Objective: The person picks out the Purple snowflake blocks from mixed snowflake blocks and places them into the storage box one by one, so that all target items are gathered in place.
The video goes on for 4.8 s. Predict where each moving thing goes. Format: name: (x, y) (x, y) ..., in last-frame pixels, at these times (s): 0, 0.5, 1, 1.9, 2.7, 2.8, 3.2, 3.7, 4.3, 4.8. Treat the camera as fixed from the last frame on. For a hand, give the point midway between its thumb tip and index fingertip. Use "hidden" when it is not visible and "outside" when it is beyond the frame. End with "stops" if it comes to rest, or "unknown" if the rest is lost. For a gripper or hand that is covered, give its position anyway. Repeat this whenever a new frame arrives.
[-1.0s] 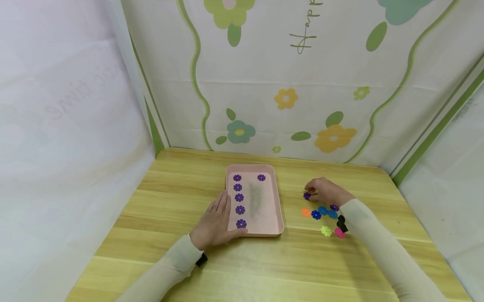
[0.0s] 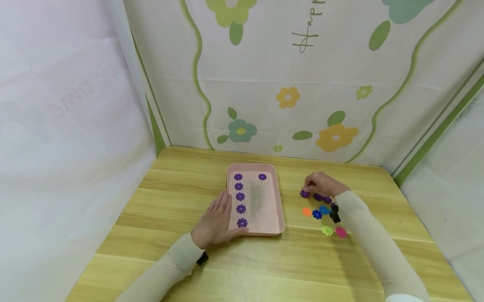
purple snowflake block: (305, 193) (293, 186) (271, 181) (264, 186) stops
purple snowflake block: (318, 197) (318, 197) (318, 197) (318, 197) (318, 197) (318, 197) (318, 197) (317, 196) (318, 196) (306, 191)
right hand: (307, 192) (295, 184) (272, 180) (262, 185) (281, 184) (287, 185) (310, 193) (316, 200) (320, 195) (309, 190)

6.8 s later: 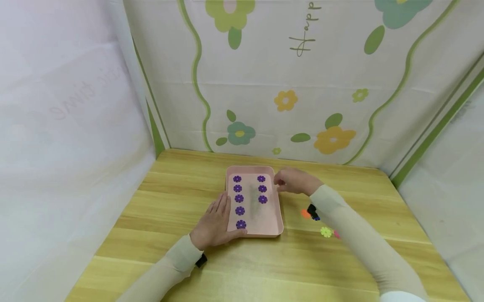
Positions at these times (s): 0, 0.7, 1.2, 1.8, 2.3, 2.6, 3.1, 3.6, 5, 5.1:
purple snowflake block: (334, 208) (334, 208) (334, 208) (333, 208) (333, 206) (334, 205) (336, 206) (324, 205) (264, 211) (264, 211)
right hand: (277, 191) (331, 208) (335, 213) (335, 214) (334, 212) (335, 210) (339, 206) (326, 203) (262, 208) (262, 209)

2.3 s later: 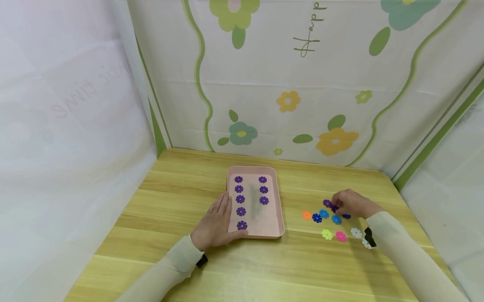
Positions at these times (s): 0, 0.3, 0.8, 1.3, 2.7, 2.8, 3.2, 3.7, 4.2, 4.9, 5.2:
purple snowflake block: (335, 208) (336, 207) (338, 208) (326, 207) (266, 212) stops
right hand: (336, 214) (337, 212) (341, 208) (328, 205) (264, 209) (263, 210) (270, 203) (305, 195) (326, 199) (328, 207) (328, 206)

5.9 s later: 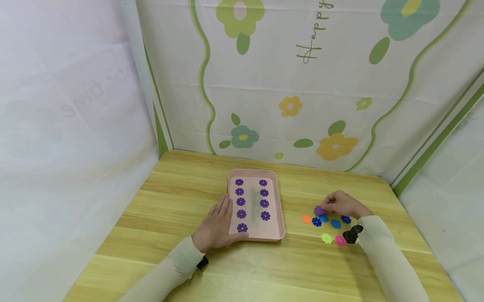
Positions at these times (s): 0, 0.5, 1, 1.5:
purple snowflake block: (319, 211) (292, 213) (269, 217) (267, 225)
right hand: (325, 210) (298, 212) (273, 215) (267, 222)

